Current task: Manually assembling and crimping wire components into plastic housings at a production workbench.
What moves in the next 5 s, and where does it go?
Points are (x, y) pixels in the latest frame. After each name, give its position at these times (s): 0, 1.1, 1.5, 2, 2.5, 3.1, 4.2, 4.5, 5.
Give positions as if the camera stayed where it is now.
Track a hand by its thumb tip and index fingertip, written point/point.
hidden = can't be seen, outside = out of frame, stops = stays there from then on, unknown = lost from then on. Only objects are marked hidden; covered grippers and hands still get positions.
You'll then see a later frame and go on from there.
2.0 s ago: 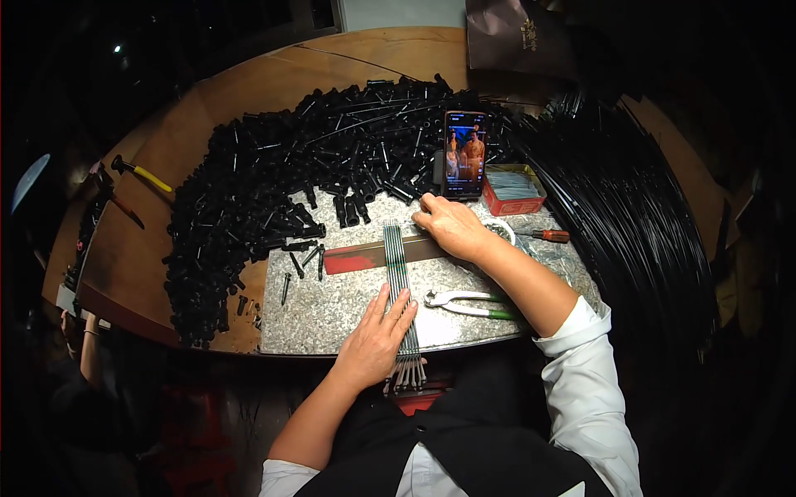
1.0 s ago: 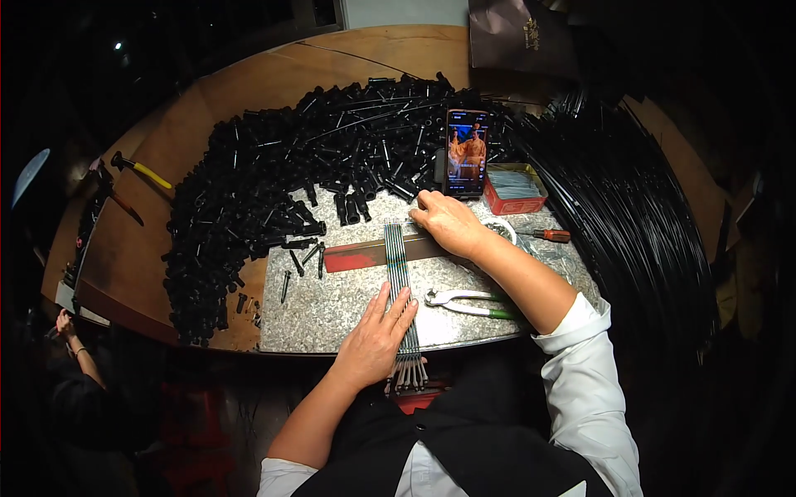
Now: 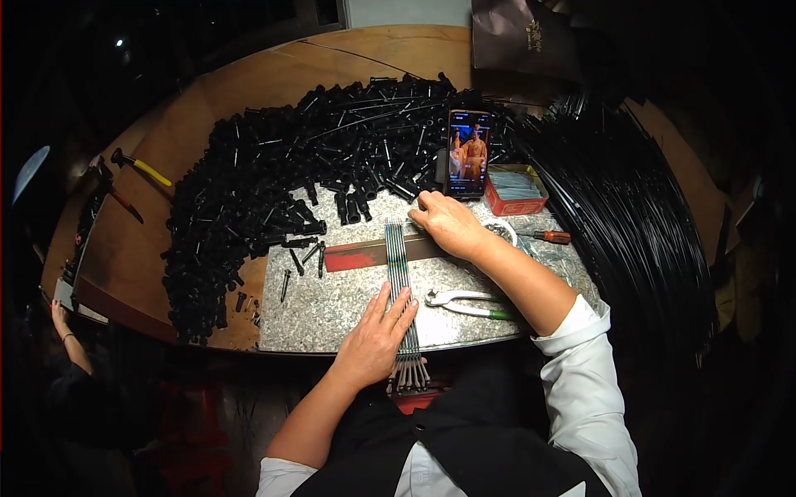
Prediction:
bundle of thin black umbrella ribs: (402, 311) (402, 311) (402, 311) (408, 320) (405, 332) (405, 339) stops
thin silver tie wire: hidden hidden hidden hidden (481, 266) (447, 339) (448, 350) (448, 349) (463, 345)
right hand: (423, 222)/(423, 218) (512, 185)/(506, 180) (523, 183)/(522, 182) (535, 186)/(534, 181) (514, 273)/(493, 257) (486, 345)/(469, 336) (488, 362)/(467, 345) (490, 363)/(467, 347) (493, 349)/(476, 335)

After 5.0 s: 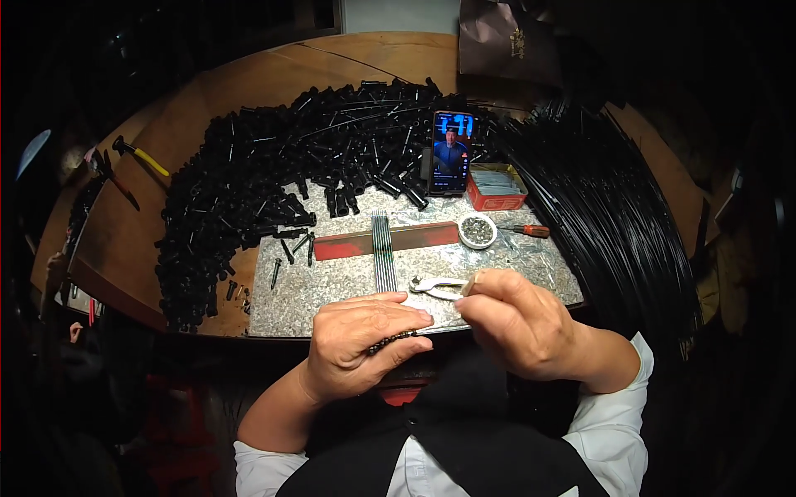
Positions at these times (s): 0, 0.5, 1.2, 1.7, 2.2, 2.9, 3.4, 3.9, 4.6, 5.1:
bundle of thin black umbrella ribs: (388, 304) (382, 306) (389, 319) (395, 311) (375, 268) (405, 292) (417, 300) (401, 312) (412, 334) (404, 347)
thin silver tie wire: (444, 312) (430, 324) hidden hidden hidden hidden hidden hidden hidden hidden
thin silver tie wire: hidden hidden hidden hidden hidden hidden (444, 306) (429, 324) (404, 314) (384, 306)
left hand: (425, 340)/(423, 320) (430, 365)/(427, 320) (425, 353)/(422, 326) (396, 340)/(404, 291) (388, 262)/(380, 264) (366, 297)/(396, 298) (378, 335)/(389, 328) (405, 282)/(396, 226) (386, 364)/(346, 267) (372, 314)/(367, 290)
right hand: (472, 317)/(455, 299) (465, 322)/(441, 306) (396, 352)/(379, 321) (408, 243)/(401, 211) outside (453, 257)/(428, 265) (397, 335)/(399, 326) (386, 360)/(398, 351) (398, 326)/(397, 333) (394, 336)/(393, 339)

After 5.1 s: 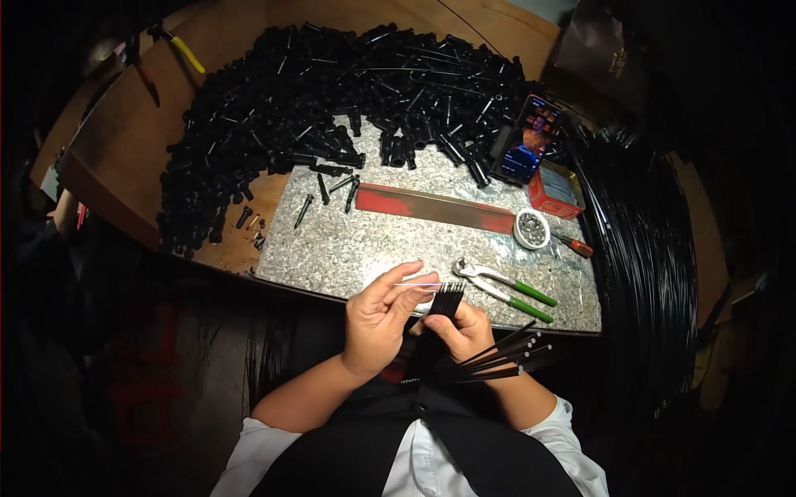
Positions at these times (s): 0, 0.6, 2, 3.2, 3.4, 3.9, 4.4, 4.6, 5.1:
slim black plastic notched cap: hidden hidden (392, 251) (416, 253) (418, 254) (420, 257) (423, 263) (423, 266) (424, 272)
thin silver tie wire: (432, 286) (453, 286) (435, 278) (428, 270) (428, 271) (426, 272) (426, 274) (424, 276) (425, 282)
left hand: (417, 292)/(416, 262) (395, 256)/(379, 218) (386, 250)/(391, 228) (409, 253)/(419, 231) (411, 254)/(420, 232) (413, 259)/(422, 237) (410, 270)/(423, 260) (410, 281)/(423, 264) (416, 300)/(423, 274)
right hand: (427, 318)/(423, 320) (432, 314)/(425, 321) (422, 305)/(413, 317) (422, 304)/(412, 312) (422, 304)/(412, 312) (420, 303)/(410, 313) (420, 307)/(412, 317) (419, 309)/(408, 305) (419, 313)/(412, 315)

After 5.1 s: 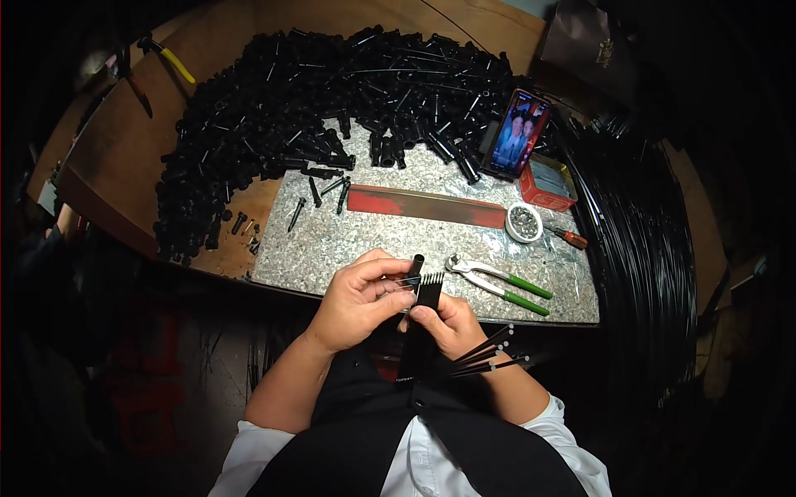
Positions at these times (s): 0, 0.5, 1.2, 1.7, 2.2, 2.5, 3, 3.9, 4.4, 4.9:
bundle of thin black umbrella ribs: (420, 331) (416, 329) (416, 328) (413, 329) (402, 324) (405, 322) (407, 320) (406, 320) (404, 324) (412, 337)
slim black plastic notched cap: (414, 270) (404, 269) (400, 269) (405, 274) (389, 268) (389, 266) (389, 273) (391, 270) (394, 275) (406, 282)
thin silver tie wire: (417, 280) (407, 282) (405, 281) (418, 281) (400, 284) (405, 281) (406, 282) (415, 277) (412, 279) (428, 280)
left hand: (408, 297)/(414, 271) (406, 293)/(407, 267) (400, 289)/(402, 265) (403, 297)/(408, 270) (383, 286)/(400, 275) (379, 279)/(402, 272) (376, 283)/(401, 272) (378, 278)/(405, 271) (383, 284)/(411, 273) (391, 291)/(417, 284)
right hand: (413, 311)/(406, 313) (405, 317)/(405, 317) (405, 315)/(402, 308) (403, 321)/(401, 315) (394, 318)/(406, 321) (399, 311)/(408, 321) (401, 313)/(400, 318) (401, 311)/(403, 323) (402, 311)/(401, 325) (409, 319)/(410, 326)

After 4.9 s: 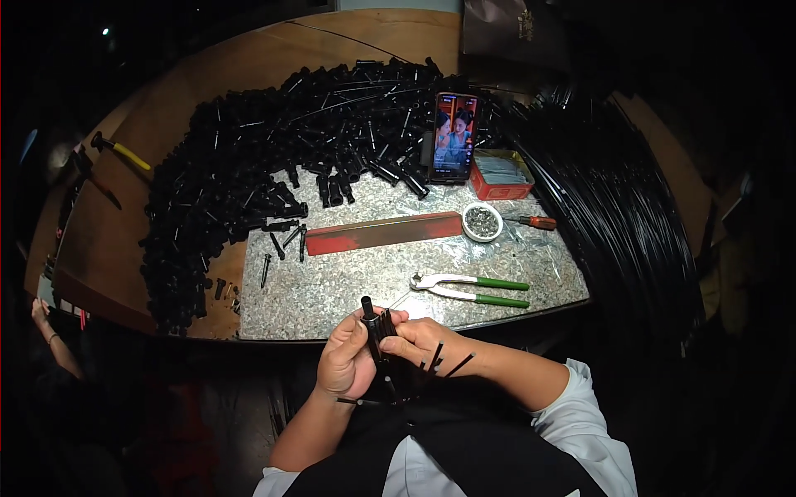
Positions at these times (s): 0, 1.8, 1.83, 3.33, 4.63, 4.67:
slim black plastic notched cap: (369, 312) (378, 300) (378, 299) (388, 301) (371, 303) (371, 304)
black plastic runner sleeve: (415, 186) (407, 168) (408, 168) (375, 272) stops
left hand: (357, 323)/(381, 310) (366, 310)/(399, 293) (366, 310)/(398, 293) (375, 309)/(408, 306) (361, 308)/(388, 295) (360, 308)/(388, 296)
right hand: (384, 345)/(390, 350) (414, 185)/(415, 181) (414, 186)/(414, 182) (376, 273)/(369, 245) (376, 318)/(383, 299) (376, 319)/(383, 299)

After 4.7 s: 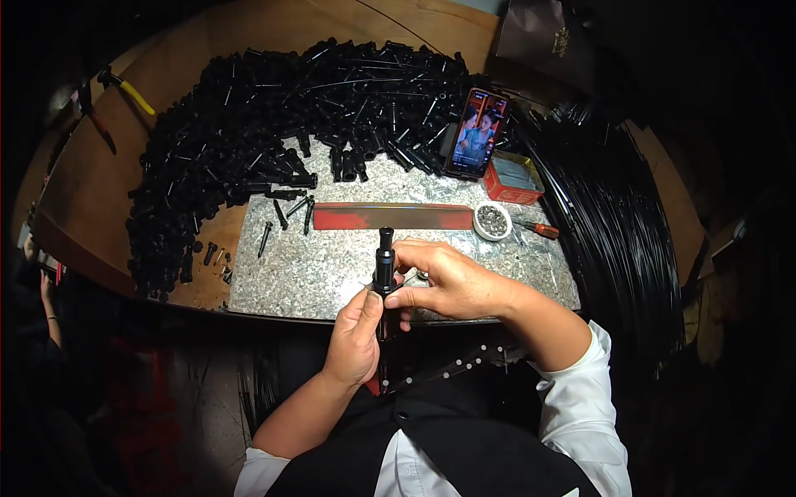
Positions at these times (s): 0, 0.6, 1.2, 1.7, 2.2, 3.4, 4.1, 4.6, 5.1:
bundle of thin black umbrella ribs: (387, 342) (382, 342) (373, 345) (365, 336) (362, 336) (292, 311) (293, 293) (278, 287) (280, 292)
slim black plastic notched cap: (383, 287) (376, 287) (360, 294) hidden hidden hidden hidden hidden hidden
black plastic runner sleeve: (386, 257) (379, 257) (357, 262) (341, 267) (333, 268) (284, 254) (293, 245) (268, 261) (271, 266)
thin silver tie wire: hidden (397, 285) (379, 296) (372, 302) (368, 297) (320, 299) (321, 282) (309, 295) (312, 297)
left hand: (373, 290)/(401, 281) (366, 288)/(394, 278) (353, 299)/(376, 283) (348, 302)/(378, 282) (347, 306)/(370, 275) (309, 289)/(297, 278) (313, 287)/(298, 260) (309, 290)/(292, 268) (315, 295)/(302, 286)
right hand: (391, 304)/(398, 283) (386, 307)/(401, 282) (376, 307)/(374, 326) (371, 309)/(375, 330) (369, 317)/(367, 326) (321, 312)/(337, 312) (324, 304)/(340, 310) (313, 308)/(321, 312) (314, 305)/(323, 310)

